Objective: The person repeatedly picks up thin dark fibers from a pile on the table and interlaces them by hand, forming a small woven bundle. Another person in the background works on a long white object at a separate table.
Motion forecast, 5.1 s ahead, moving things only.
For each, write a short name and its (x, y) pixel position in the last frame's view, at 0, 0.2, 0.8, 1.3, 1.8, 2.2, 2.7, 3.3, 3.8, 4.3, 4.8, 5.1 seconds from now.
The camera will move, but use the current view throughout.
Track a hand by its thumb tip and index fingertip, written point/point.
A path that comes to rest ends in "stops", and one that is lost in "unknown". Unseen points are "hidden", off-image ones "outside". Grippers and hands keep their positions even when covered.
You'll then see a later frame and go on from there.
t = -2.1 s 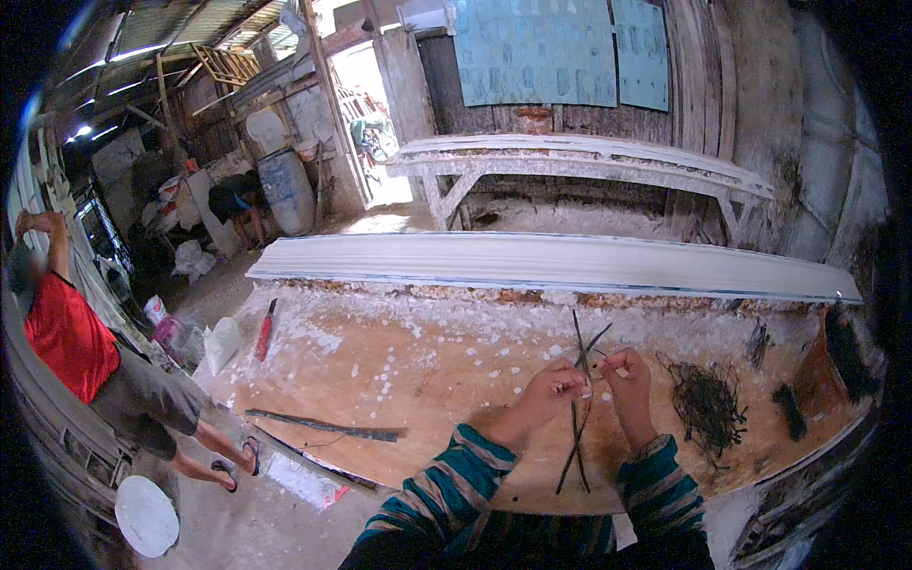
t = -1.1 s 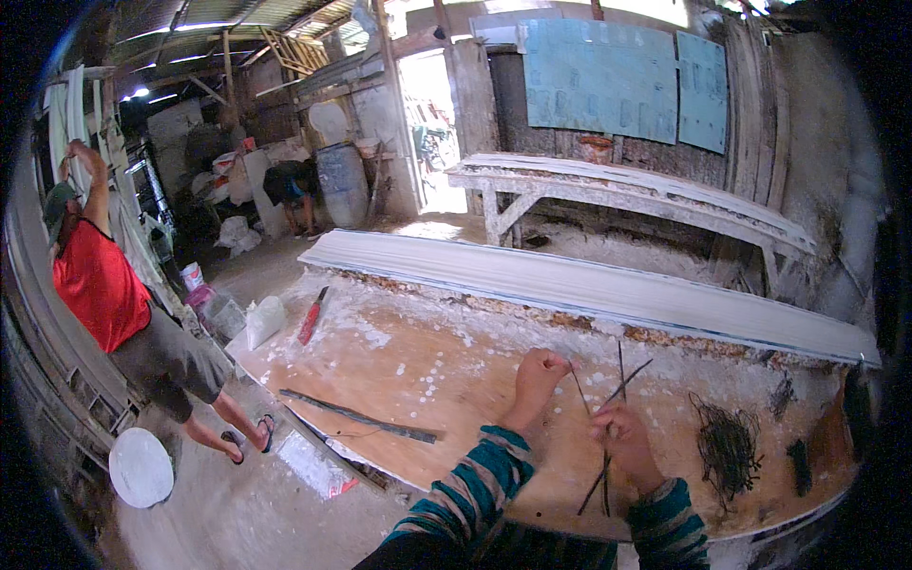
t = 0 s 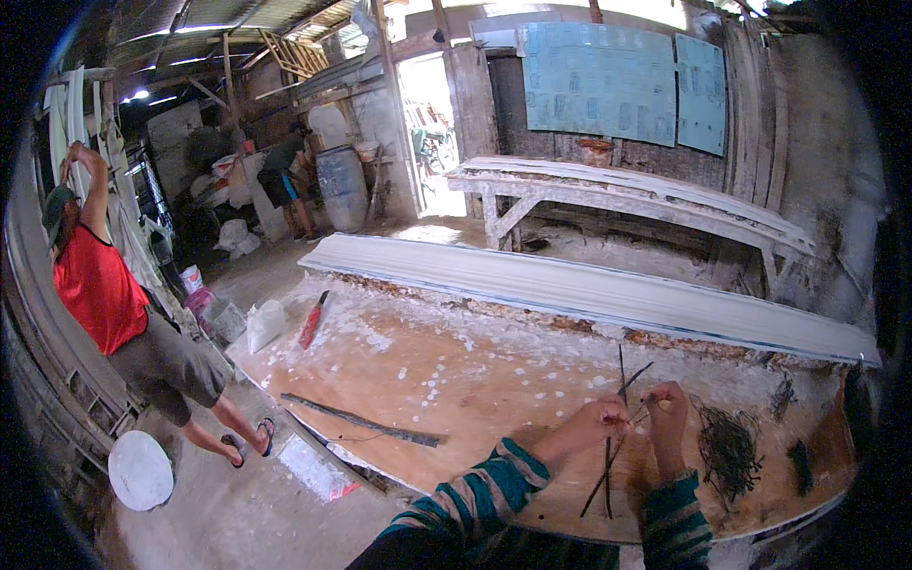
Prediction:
thin twisted dark fiber loop: (640, 413) (651, 425) (633, 394) (578, 407) (580, 417) (604, 408) (644, 421) (647, 418) (624, 390) (588, 396) (581, 397) (597, 389)
left hand: (625, 430)/(626, 427) (634, 459)/(633, 457) (605, 405)/(598, 404) (572, 372)/(560, 374) (582, 387)/(579, 386) (600, 407)/(598, 404) (633, 457)/(633, 456) (636, 469)/(636, 472) (598, 388)/(600, 386) (568, 367)/(565, 363) (560, 366)/(557, 365) (571, 370)/(568, 369)
right hand: (647, 397)/(655, 398) (654, 393)/(660, 396) (653, 393)/(654, 391) (590, 443)/(584, 439) (585, 450)/(582, 443) (612, 422)/(618, 421) (646, 395)/(648, 390) (643, 395)/(644, 386) (647, 395)/(648, 392) (605, 426)/(608, 426) (598, 429)/(600, 428) (633, 407)/(637, 409)

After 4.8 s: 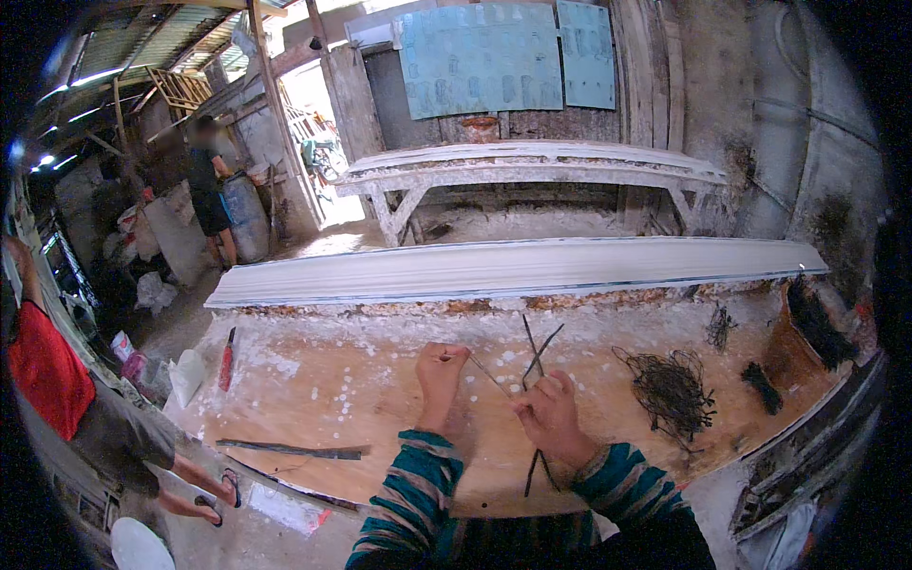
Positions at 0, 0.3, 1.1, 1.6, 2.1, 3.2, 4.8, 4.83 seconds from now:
thin twisted dark fiber loop: (492, 378) (505, 367) (572, 375) (663, 368) (661, 387) hidden hidden hidden
flat dark fiber strip: (526, 388) (526, 388) (526, 388) (532, 400) (526, 404) (507, 343) (578, 279) (573, 284)
left hand: (464, 351)/(461, 351) (474, 353)/(472, 352) (551, 409)/(550, 406) (528, 394)/(515, 383) (533, 398)/(520, 392) (486, 352)/(484, 348) (499, 371)/(501, 371) (503, 373)/(506, 372)
right hand: (516, 406)/(518, 405) (547, 377)/(552, 378) (593, 339)/(597, 348) (666, 340)/(669, 340) (670, 378)/(677, 372) (557, 360)/(554, 379) (565, 355)/(558, 350) (556, 360)/(550, 357)

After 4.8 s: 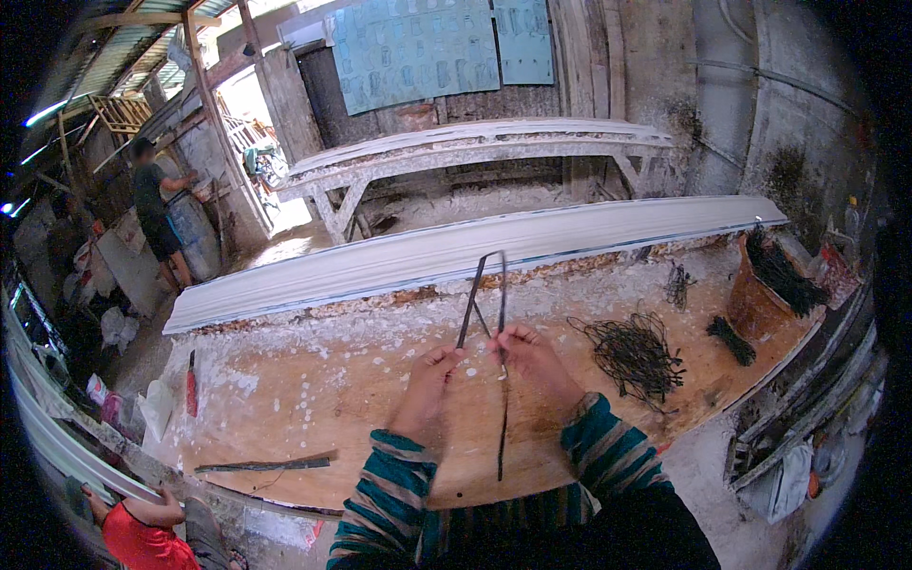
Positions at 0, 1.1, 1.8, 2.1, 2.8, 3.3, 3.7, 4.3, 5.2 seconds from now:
flat dark fiber strip: (497, 252) (497, 257) (476, 263) (474, 262) (467, 266) (439, 274) (407, 303) (381, 318) (418, 283)
left hand: (457, 353)/(460, 352) (479, 358)/(484, 356) (481, 360)/(486, 361) (482, 358)/(486, 361) (481, 359)/(486, 363) (463, 351)/(467, 354) (468, 352)/(472, 355) (472, 352)/(471, 354) (467, 355)/(463, 353)
right hand: (508, 334)/(501, 331) (490, 350)/(491, 346) (487, 348)/(492, 347) (487, 348)/(492, 347) (486, 348)/(491, 345) (481, 365)/(476, 355) (480, 361)/(483, 356) (485, 353)/(482, 349) (487, 349)/(481, 351)

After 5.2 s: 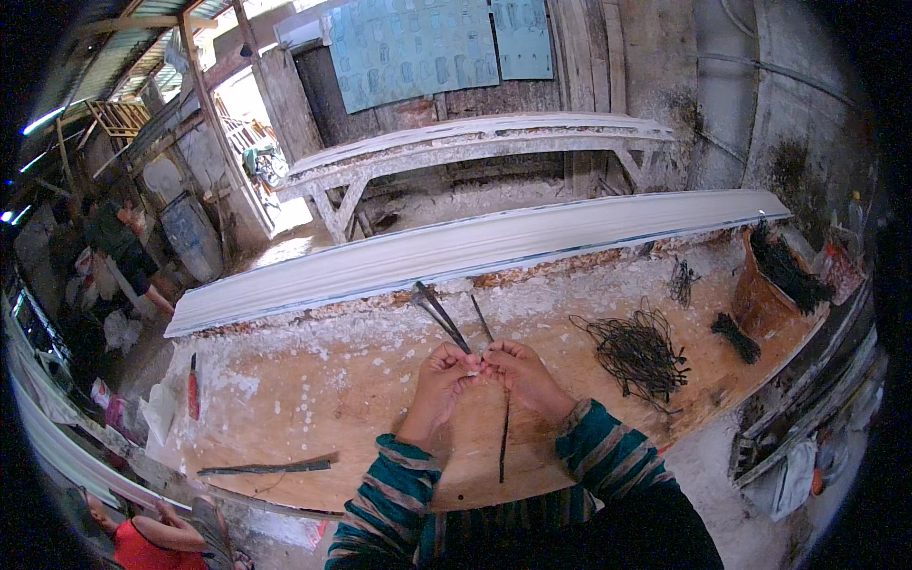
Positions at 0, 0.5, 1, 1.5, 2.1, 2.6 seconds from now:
flat dark fiber strip: (418, 288) (444, 276) (465, 281) (505, 300) (481, 351) (506, 312)
left hand: (468, 360)/(464, 358) (474, 360)/(471, 357) (470, 362)/(470, 360) (477, 363)/(467, 348) (481, 369)/(470, 345) (477, 364)/(459, 333)

